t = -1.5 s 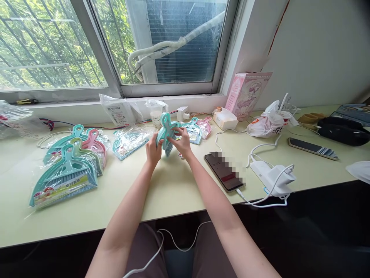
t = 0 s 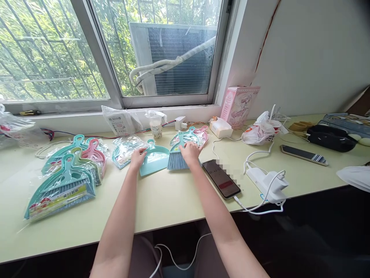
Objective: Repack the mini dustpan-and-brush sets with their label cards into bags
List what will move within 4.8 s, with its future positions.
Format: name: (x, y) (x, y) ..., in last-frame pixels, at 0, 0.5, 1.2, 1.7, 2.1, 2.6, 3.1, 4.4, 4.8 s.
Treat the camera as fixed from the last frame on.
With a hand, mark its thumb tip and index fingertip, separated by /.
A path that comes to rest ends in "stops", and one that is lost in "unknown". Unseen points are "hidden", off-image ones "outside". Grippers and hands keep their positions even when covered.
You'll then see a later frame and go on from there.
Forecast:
teal mini dustpan: (154, 159) (153, 160) (164, 154) (165, 155) (165, 154) (154, 144) (151, 144) (148, 143) (160, 141)
teal mini brush: (179, 154) (178, 153) (165, 154) (165, 156) (166, 155) (155, 147) (153, 146) (151, 144) (160, 141)
colorful label card: hidden hidden hidden hidden hidden (183, 156) hidden (165, 144) (169, 146)
left hand: (149, 151)/(148, 150) (150, 153)/(148, 153) (163, 149)/(165, 144) (162, 147)/(164, 145) (163, 148)/(163, 145) (148, 145)/(147, 144) (149, 148)/(146, 143) (149, 148)/(142, 140) (161, 147)/(154, 139)
right hand: (181, 145)/(183, 148) (189, 148)/(187, 141) (173, 144)/(173, 140) (170, 144)/(170, 144) (170, 144)/(171, 144) (182, 153)/(183, 150) unknown

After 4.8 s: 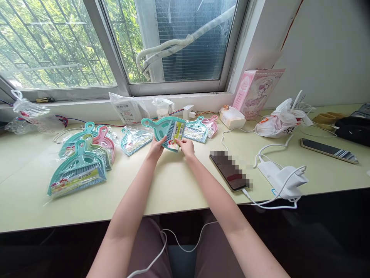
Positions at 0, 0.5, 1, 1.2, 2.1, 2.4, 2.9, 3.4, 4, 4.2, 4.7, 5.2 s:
teal mini dustpan: (167, 130) (167, 130) (171, 131) (177, 129) (174, 138) (172, 137) (174, 132) (175, 126) (178, 123) (176, 123) (180, 122) (186, 119)
teal mini brush: (167, 130) (167, 130) (171, 131) (177, 129) (174, 138) (173, 137) (174, 132) (175, 126) (178, 124) (176, 124) (180, 123) (186, 120)
colorful label card: (176, 135) (177, 135) (178, 135) (183, 134) (181, 140) (179, 139) (180, 136) (179, 132) (182, 132) (179, 132) (183, 132) (188, 130)
clear plastic bag: (136, 137) (136, 137) (136, 137) (135, 137) (138, 138) (147, 129) (159, 123) (158, 113) (169, 112) (170, 113) (176, 113) (184, 116)
left hand: (168, 136)/(161, 128) (171, 140)/(163, 129) (160, 131)/(160, 129) (152, 139)/(150, 132) (148, 141)/(150, 142) (150, 136)/(154, 134) (169, 138)/(172, 134) (150, 126)/(149, 124) (174, 132)/(171, 131) (169, 131)/(167, 131) (175, 132)/(174, 130) (178, 134)/(180, 133)
right hand: (174, 139)/(177, 145) (176, 138)/(181, 143) (176, 136)/(178, 137) (182, 136)/(183, 135) (181, 142)/(183, 141) (179, 141)/(180, 140) (176, 138)/(178, 137) (177, 134)/(179, 135) (179, 133)/(181, 134) (177, 133)/(179, 133) (184, 130)/(186, 130) (189, 128)/(189, 128)

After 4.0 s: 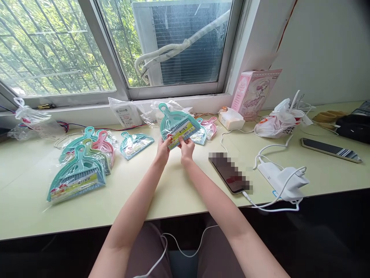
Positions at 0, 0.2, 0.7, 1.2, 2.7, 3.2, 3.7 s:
teal mini dustpan: (176, 126) (174, 126) (178, 125) (184, 122) (164, 138) (167, 138) (168, 135)
teal mini brush: (176, 127) (174, 127) (178, 126) (184, 123) (165, 138) (167, 139) (168, 136)
colorful label card: (180, 134) (178, 135) (182, 135) (186, 133) (165, 147) (168, 148) (170, 145)
clear plastic bag: (164, 116) (165, 117) (172, 118) (179, 120) (163, 137) (166, 138) (167, 135)
left hand: (173, 135)/(170, 134) (167, 134)/(166, 134) (174, 134)/(172, 133) (177, 137)/(179, 135) (155, 143)/(153, 143) (160, 151)/(157, 142) (165, 151)/(164, 141)
right hand: (178, 135)/(180, 136) (176, 136)/(178, 135) (183, 132)/(184, 133) (188, 131)/(187, 130) (170, 141)/(171, 144) (175, 143)/(175, 145) (178, 141)/(180, 136)

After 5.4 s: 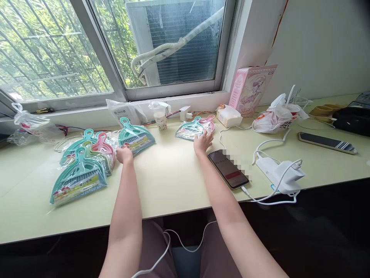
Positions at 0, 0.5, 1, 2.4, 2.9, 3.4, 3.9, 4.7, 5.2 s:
teal mini dustpan: (191, 129) (191, 129) (192, 129) (162, 133) (156, 132) (158, 132) (158, 133) (165, 133) (161, 138)
teal mini brush: (191, 129) (191, 129) (192, 129) (162, 134) (156, 133) (158, 133) (158, 134) (165, 134) (162, 139)
colorful label card: (188, 134) (188, 134) (191, 133) (160, 143) (158, 139) (160, 139) (160, 140) (169, 143) (167, 147)
clear plastic bag: (190, 129) (190, 129) (192, 129) (162, 134) (156, 133) (158, 133) (158, 133) (163, 132) (141, 126)
right hand: (197, 136)/(202, 130) (202, 137)/(209, 131) (198, 137)/(205, 132) (166, 147)/(162, 144) (166, 146)/(163, 150) (169, 139)/(172, 141) (167, 140)/(170, 139) (172, 139)/(177, 137) (166, 141)/(172, 139)

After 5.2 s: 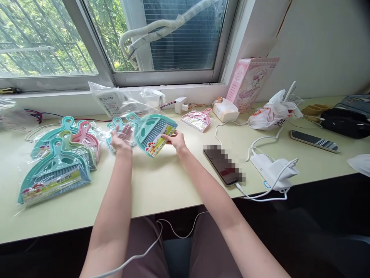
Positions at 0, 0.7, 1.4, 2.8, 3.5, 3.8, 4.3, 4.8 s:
teal mini dustpan: (153, 131) (162, 126) (169, 126) hidden (172, 133) (168, 127) (169, 131) (171, 132)
teal mini brush: (154, 132) (163, 128) (168, 128) (178, 123) (173, 130) (168, 128) (169, 133) (171, 134)
colorful label card: (160, 141) (166, 137) hidden (185, 151) stops
clear plastic bag: (130, 116) (112, 126) stops
left hand: (112, 123)/(122, 122) (152, 127)/(153, 129) (162, 129)/(164, 131) unknown
right hand: (159, 134)/(165, 132) (167, 132)/(171, 131) (168, 128)/(170, 122) (182, 114)/(181, 115) (175, 122)/(177, 125) (179, 120)/(181, 114) (176, 123)/(178, 122) (175, 123)/(176, 123)

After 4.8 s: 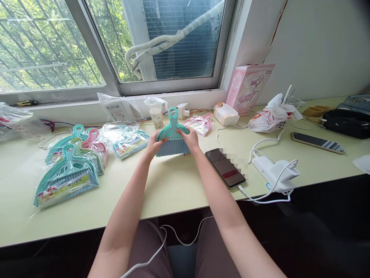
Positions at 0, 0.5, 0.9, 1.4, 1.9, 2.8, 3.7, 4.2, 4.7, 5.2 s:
teal mini dustpan: (174, 137) (176, 138) (177, 138) (166, 132) (160, 132) (170, 135) (167, 131) (168, 132) (176, 128) (170, 142)
teal mini brush: (174, 138) (176, 140) (177, 140) (167, 134) (161, 135) (170, 136) (167, 131) (168, 132) (176, 128) (171, 142)
colorful label card: (187, 154) (187, 154) (187, 154) (187, 154) (185, 158) (173, 142) (170, 139) (171, 138) (180, 134) (176, 143)
clear plastic bag: (120, 132) (120, 132) (120, 132) (120, 132) (120, 132) (120, 132) (120, 132) (116, 133) (116, 137) (139, 137)
left hand: (168, 138)/(168, 134) (172, 138)/(171, 136) (174, 138)/(171, 137) (159, 133)/(157, 132) (153, 133)/(150, 131) (164, 138)/(164, 134) (162, 136)/(160, 132) (132, 144)/(138, 141) (119, 143)/(126, 142) (152, 140)/(149, 133)
right hand: (177, 128)/(179, 128) (181, 124)/(182, 127) (184, 125)/(183, 129) (188, 126)/(184, 126) (184, 149)/(183, 143) (179, 134)/(180, 136) (171, 135)/(174, 135) (172, 135)/(176, 134) (180, 133)/(183, 130) (177, 141)/(180, 138)

